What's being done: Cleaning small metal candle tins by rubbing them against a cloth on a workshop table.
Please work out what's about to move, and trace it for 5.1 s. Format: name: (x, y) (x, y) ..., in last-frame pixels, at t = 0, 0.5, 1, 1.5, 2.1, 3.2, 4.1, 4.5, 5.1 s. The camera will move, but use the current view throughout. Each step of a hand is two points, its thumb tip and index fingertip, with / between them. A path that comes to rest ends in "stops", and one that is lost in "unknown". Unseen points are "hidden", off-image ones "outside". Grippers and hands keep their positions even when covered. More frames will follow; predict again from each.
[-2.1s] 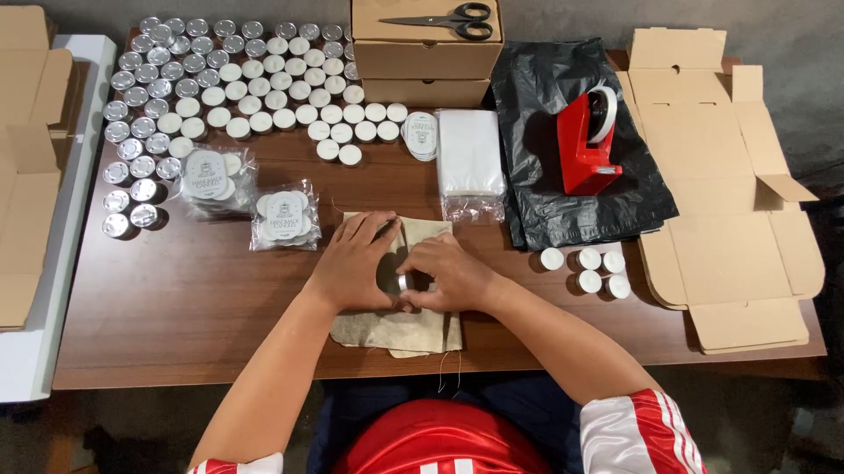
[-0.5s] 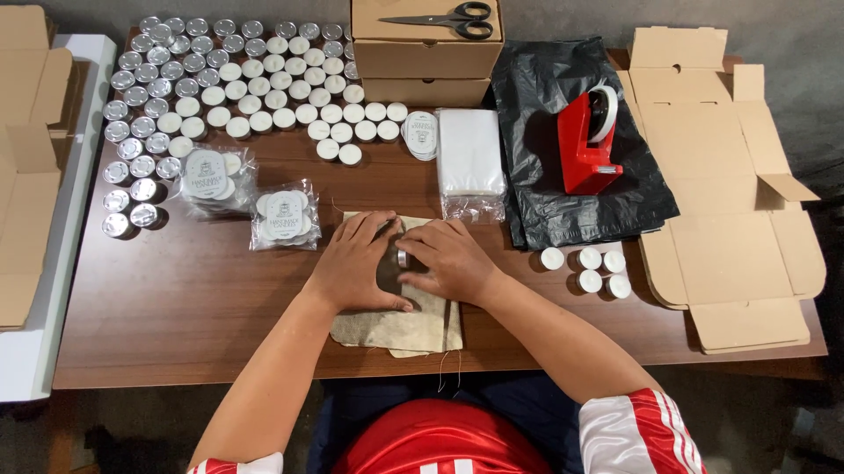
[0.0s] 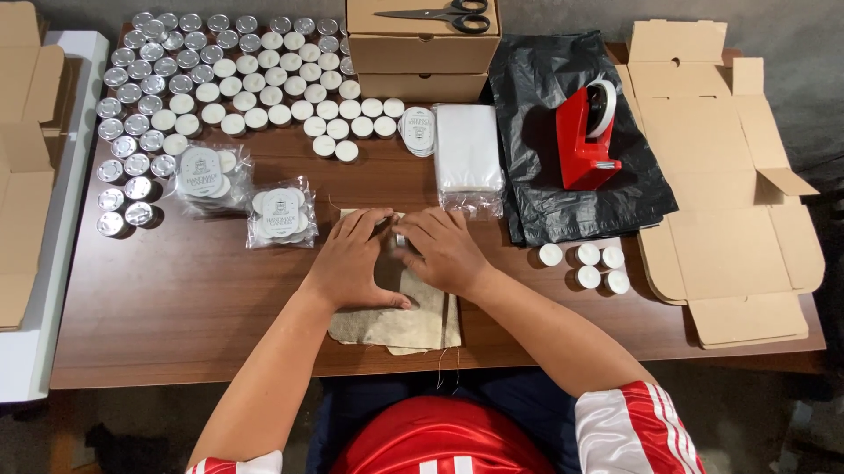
small metal tealight candle tin: (401, 240) (410, 247) (409, 248) (406, 252) (405, 259) (408, 242) (406, 259) (410, 239) (407, 246)
right hand: (394, 251)/(397, 229) (408, 242)/(406, 235) (405, 253)/(409, 239) (401, 265)/(405, 244) (400, 273)/(404, 249) (405, 237)/(406, 229) (398, 273)/(406, 251) (405, 239)/(408, 231) (400, 244)/(406, 240)

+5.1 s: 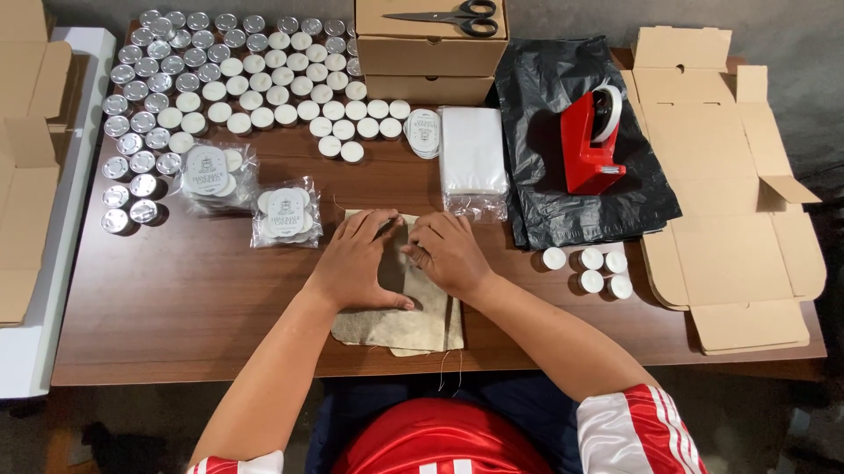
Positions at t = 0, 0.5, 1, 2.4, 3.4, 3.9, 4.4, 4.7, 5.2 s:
small metal tealight candle tin: (411, 248) (413, 249) (418, 249) (411, 244) (404, 281) (422, 228) (404, 253) (417, 237) (412, 258)
right hand: (404, 245)/(410, 241) (403, 259)/(410, 244) (406, 256)/(411, 236) (407, 254)/(409, 233) (393, 288)/(398, 268) (416, 231)/(421, 214) (402, 268)/(401, 256) (412, 249)/(405, 241) (403, 266)/(395, 263)

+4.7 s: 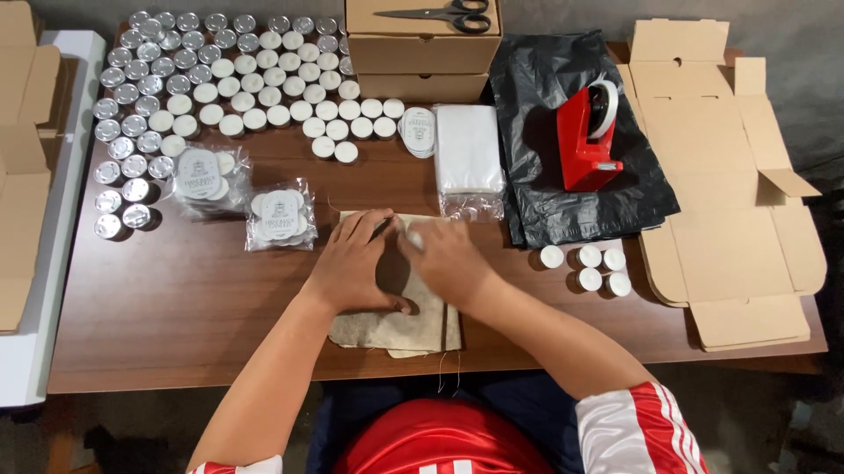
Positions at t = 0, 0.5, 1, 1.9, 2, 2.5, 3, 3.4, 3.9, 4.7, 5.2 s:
small metal tealight candle tin: (414, 238) (410, 260) (420, 246) (439, 219) (439, 220) (412, 255) (422, 226) (408, 254) (418, 237) (426, 227) (437, 231)
right hand: (409, 250)/(402, 243) (400, 268)/(392, 265) (420, 233)/(413, 222) (452, 219)/(435, 200) (452, 221)/(435, 201) (406, 270)/(396, 261) (414, 241)/(405, 232) (401, 262)/(396, 253) (404, 263)/(397, 254) (414, 252)/(407, 234) (452, 226)/(432, 212)

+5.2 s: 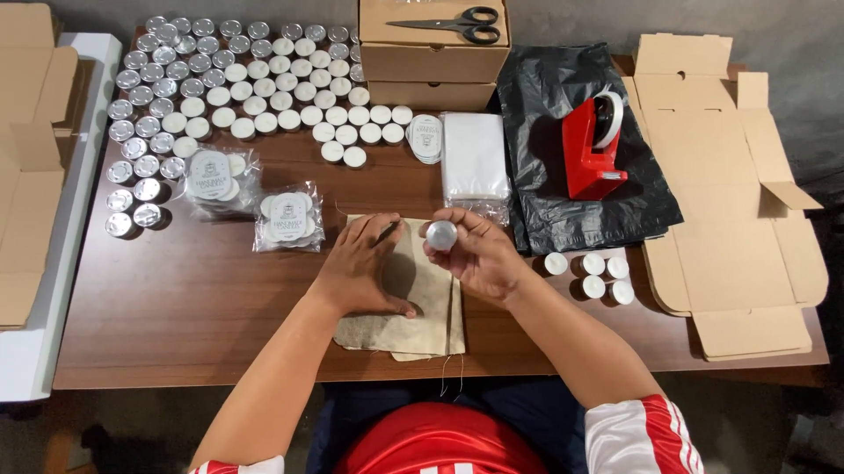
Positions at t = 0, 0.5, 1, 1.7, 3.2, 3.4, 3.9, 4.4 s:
small metal tealight candle tin: (442, 236) (418, 266) (409, 281) (418, 252) (428, 241) (425, 250) (422, 261) (434, 245)
right hand: (457, 232)/(437, 218) (411, 279)/(403, 257) (406, 284)/(398, 268) (416, 255)/(409, 245) (422, 259)/(412, 244) (415, 265)/(409, 255) (415, 276)/(408, 266) (425, 254)/(420, 251)

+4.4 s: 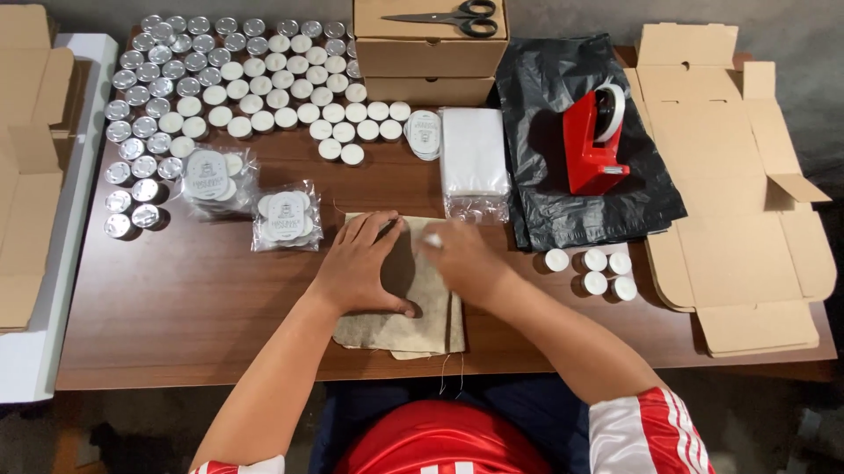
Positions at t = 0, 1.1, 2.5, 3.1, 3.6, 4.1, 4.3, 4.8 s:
small metal tealight candle tin: (433, 241) (418, 262) (431, 246) (422, 259) (425, 248) (426, 255) (414, 284) (428, 242)
right hand: (423, 250)/(418, 247) (414, 279)/(406, 268) (433, 256)/(428, 238) (427, 269)/(404, 245) (418, 259)/(418, 241) (417, 269)/(417, 240) (406, 298)/(406, 276) (423, 250)/(419, 233)

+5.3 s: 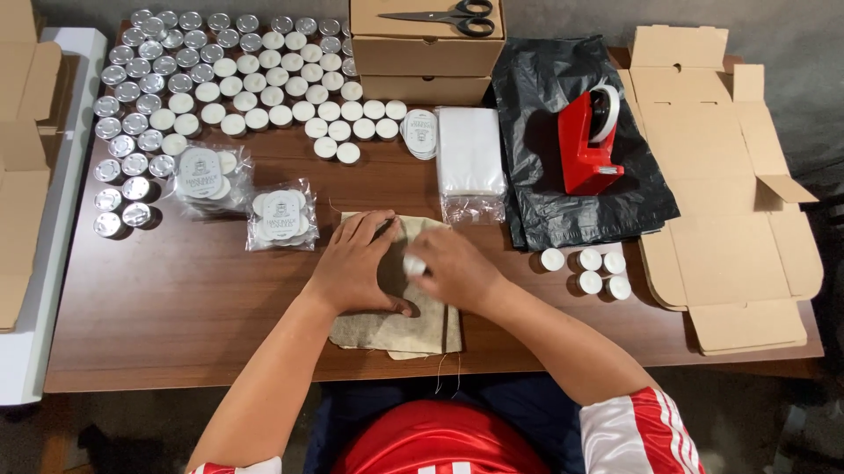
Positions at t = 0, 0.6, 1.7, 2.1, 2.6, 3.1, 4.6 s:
small metal tealight candle tin: (414, 265) (420, 248) (410, 281) (406, 281) (417, 257) (412, 275) (412, 286)
right hand: (409, 277)/(403, 255) (416, 259)/(413, 239) (405, 290)/(396, 272) (409, 286)/(395, 276) (410, 267)/(411, 246) (410, 284)/(398, 263) (410, 295)/(408, 280)

